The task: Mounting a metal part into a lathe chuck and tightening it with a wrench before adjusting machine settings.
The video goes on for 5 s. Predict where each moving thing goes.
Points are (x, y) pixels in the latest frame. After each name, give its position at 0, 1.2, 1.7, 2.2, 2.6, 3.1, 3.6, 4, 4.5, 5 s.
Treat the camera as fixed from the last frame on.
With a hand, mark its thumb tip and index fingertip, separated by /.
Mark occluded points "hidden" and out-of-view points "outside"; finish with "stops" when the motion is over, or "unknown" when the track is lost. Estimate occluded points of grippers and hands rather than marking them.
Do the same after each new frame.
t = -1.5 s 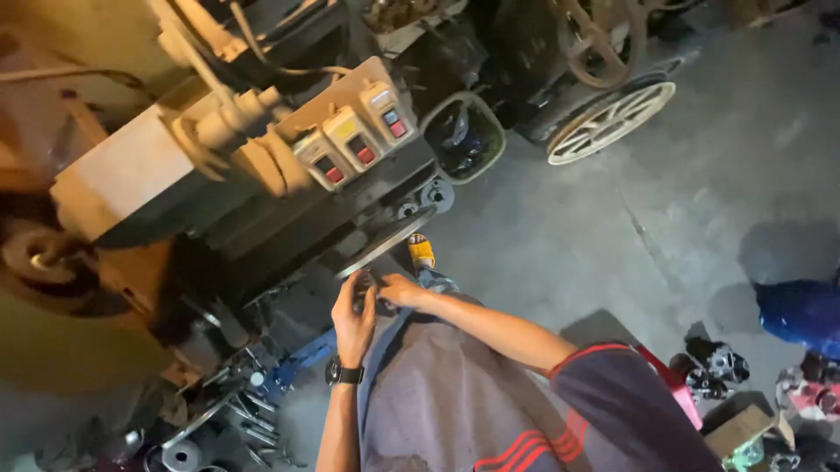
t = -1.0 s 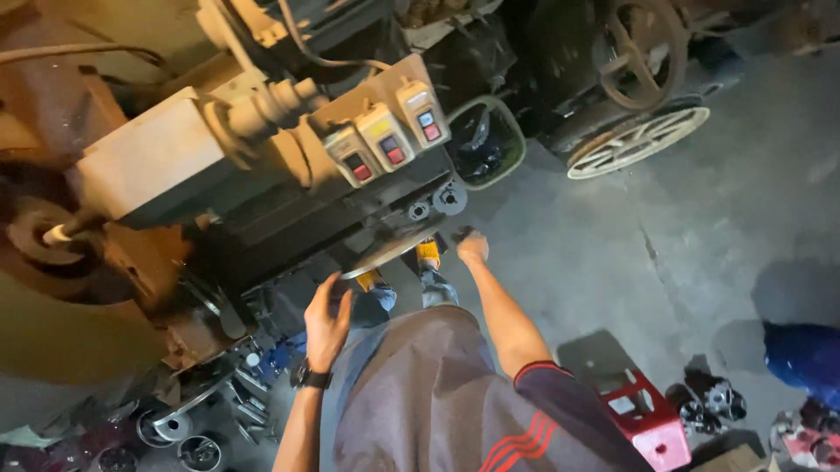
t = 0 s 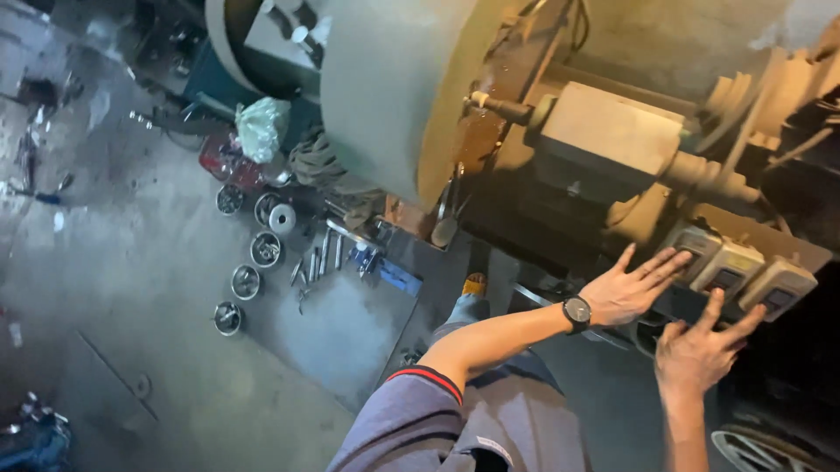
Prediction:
splined metal cylinder part: (308, 46) (308, 46) (308, 46) (307, 46) (306, 46) (368, 120) (440, 206) (490, 150) (478, 97) (477, 94)
curved hinged chuck guard: (396, 92) outside outside outside stops
round steel lathe chuck: (430, 84) (430, 84) (430, 84) (430, 84) (430, 84) (430, 84) (430, 84) (406, 93) stops
grinding spindle carriage: (610, 134) (622, 165) (646, 186) (630, 81) stops
left hand: (653, 289)/(684, 267) outside unknown
right hand: (688, 328)/(724, 288) (506, 304)/(504, 314) (532, 379)/(531, 381) (498, 309)/(516, 312) (606, 361)/(609, 374) (422, 278)/(447, 247) (430, 211)/(440, 198) (485, 151)/(493, 139) (473, 99)/(487, 84) (474, 92)/(487, 77)

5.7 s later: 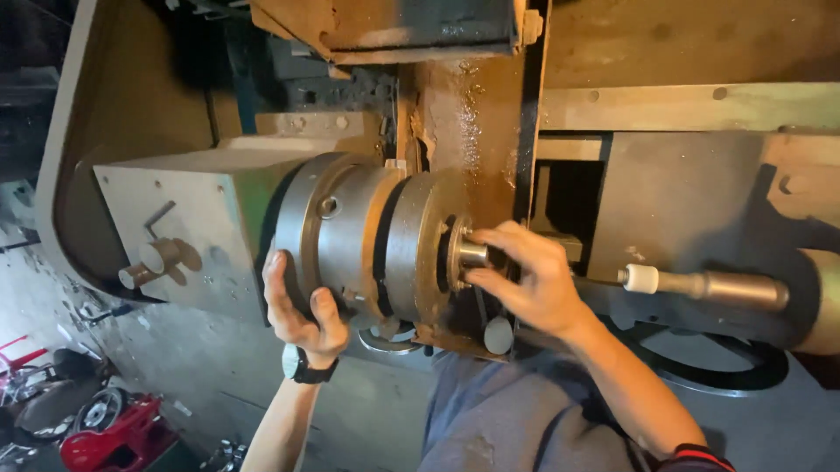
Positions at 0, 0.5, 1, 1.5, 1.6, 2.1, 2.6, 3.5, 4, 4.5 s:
round steel lathe chuck: (365, 244) (366, 238) (369, 233) (368, 236) (366, 239) (355, 278) (327, 335) (279, 401) stops
small combination wrench: (476, 305) (476, 305) (476, 305) (476, 305) (476, 305) (476, 305) (476, 305) (434, 384) (433, 360) (425, 365)
left hand: (316, 291)/(274, 260) (314, 293)/(275, 253) (317, 292)/(279, 248) (317, 295)/(277, 262) (316, 298)/(277, 264) (312, 300)/(272, 277) (310, 321)/(260, 313) (479, 259)/(503, 236) (487, 245)/(501, 226) (495, 245)/(505, 222)
right hand: (471, 268)/(473, 233) (487, 151)/(420, 168) (459, 170)/(416, 174) (475, 174)/(422, 172) (471, 175)/(423, 173) (528, 275)/(530, 263) (480, 344)/(507, 341) (429, 425)/(404, 407) (425, 402)/(418, 385) (406, 396)/(404, 405)

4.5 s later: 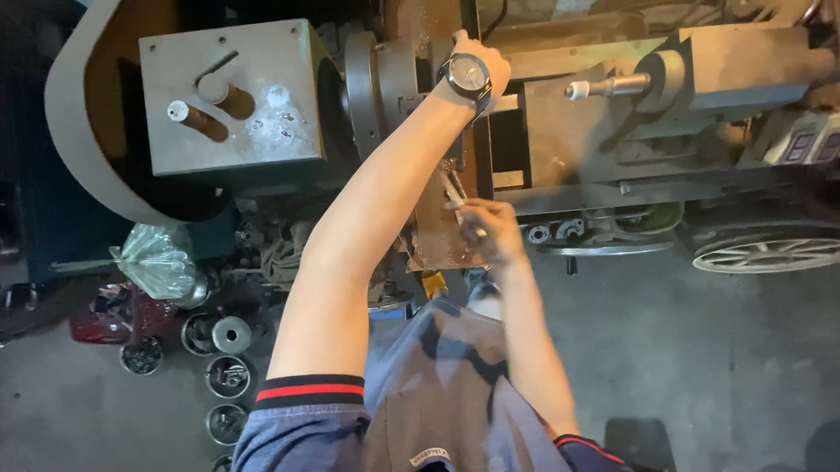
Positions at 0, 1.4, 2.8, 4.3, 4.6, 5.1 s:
small combination wrench: (453, 186) (429, 191) (463, 216) stops
long bent hex key: (505, 153) (505, 153) (468, 180) (488, 173) stops
left hand: (486, 93)/(488, 83) (489, 108)/(480, 84) (382, 105)/(359, 78) (483, 249)/(476, 227) (586, 297)/(587, 282) (632, 323)/(626, 306)
right hand: (442, 211)/(441, 224) (439, 212)/(426, 213) (469, 213)/(475, 191) (790, 160)/outside (798, 155)/outside (729, 114)/(734, 95)

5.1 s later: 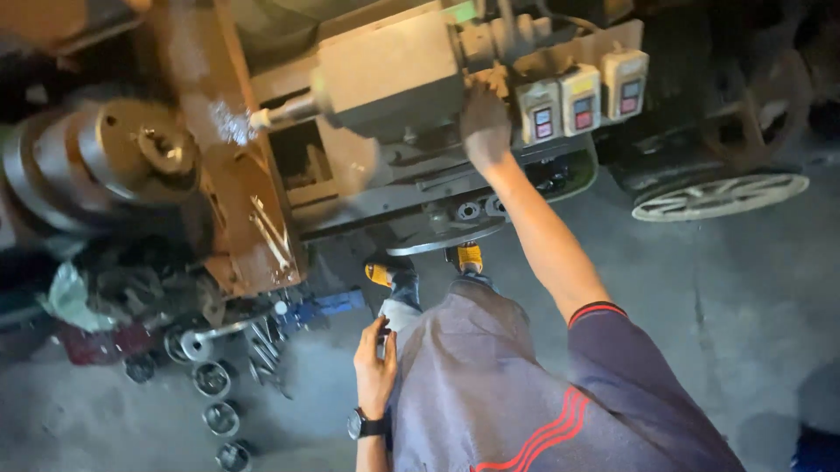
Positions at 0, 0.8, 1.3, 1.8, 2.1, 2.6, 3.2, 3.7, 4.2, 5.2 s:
small strip of emery cloth: hidden (447, 285) (340, 273) (277, 254) (238, 262) (242, 235) (209, 145) (173, 148) (167, 149) (162, 145)
left hand: (391, 336)/(384, 320) (439, 301)/(437, 296) (343, 300)/(339, 308) (259, 356)/(261, 349) (246, 370)/(250, 364) (207, 376)/(207, 374) outside outside outside outside
right hand: (478, 99)/(480, 77) (452, 275)/(449, 275) (351, 290)/(354, 286) (291, 269)/(290, 263) (250, 261)/(248, 264) (261, 233)/(261, 230) (233, 149)/(228, 148) (186, 159)/(174, 144) (191, 159)/(163, 147) (171, 150)/(144, 150)

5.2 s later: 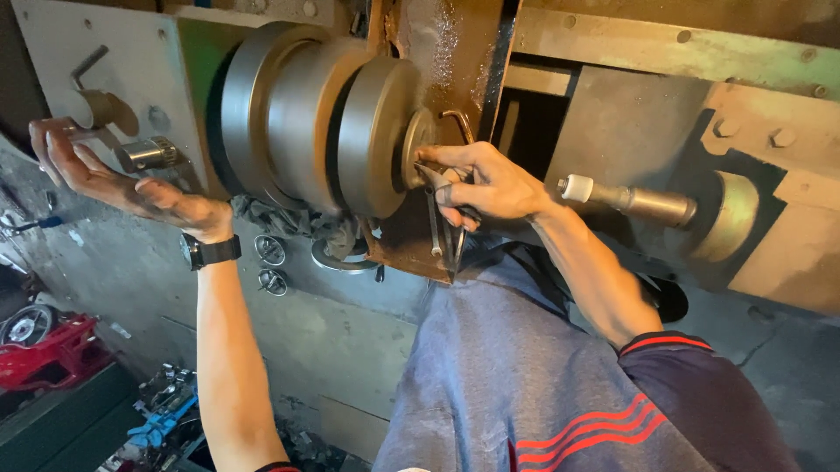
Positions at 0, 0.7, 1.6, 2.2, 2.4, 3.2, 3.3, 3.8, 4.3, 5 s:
small strip of emery cloth: (432, 176) (433, 176) (431, 178) (432, 178) (432, 180) (431, 179) (429, 179) (425, 188) (420, 190) (416, 191)
left hand: (151, 193)/(61, 147) (149, 186)/(59, 140) (153, 185)/(62, 146) (149, 183)/(62, 143) (150, 182)/(62, 144) (147, 182)/(59, 146) (140, 183)/(53, 141) (132, 190)/(45, 149) (145, 177)/(63, 158) (143, 182)/(75, 158)
right hand: (446, 197)/(403, 168) (443, 196)/(405, 169) (437, 199)/(407, 155) (437, 199)/(403, 164) (440, 203)/(405, 165) (437, 203)/(406, 163) (434, 203)/(405, 165) (425, 211)/(395, 164) (421, 213)/(393, 163) (416, 214)/(389, 174)

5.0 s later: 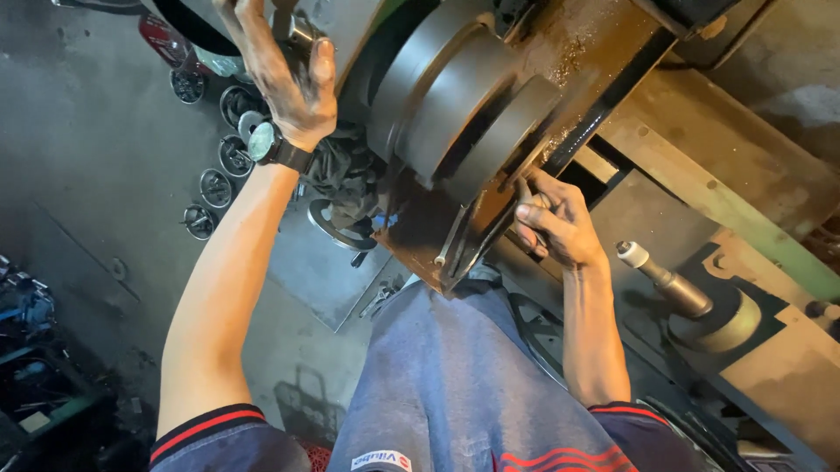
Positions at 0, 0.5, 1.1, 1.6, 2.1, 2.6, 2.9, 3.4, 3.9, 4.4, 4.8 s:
left hand: (318, 49)/outside (322, 47)/outside (316, 52)/outside (321, 55)/outside (323, 50)/outside (325, 44)/outside (314, 50)/(252, 6) (322, 50)/outside (326, 49)/outside (333, 57)/outside (346, 55)/outside
right hand: (518, 208)/(501, 166) (519, 209)/(504, 176) (524, 215)/(510, 174) (525, 214)/(510, 171) (525, 214)/(514, 164) (525, 215)/(512, 166) (524, 212)/(511, 161) (522, 209)/(508, 169) (522, 209)/(514, 159) stops

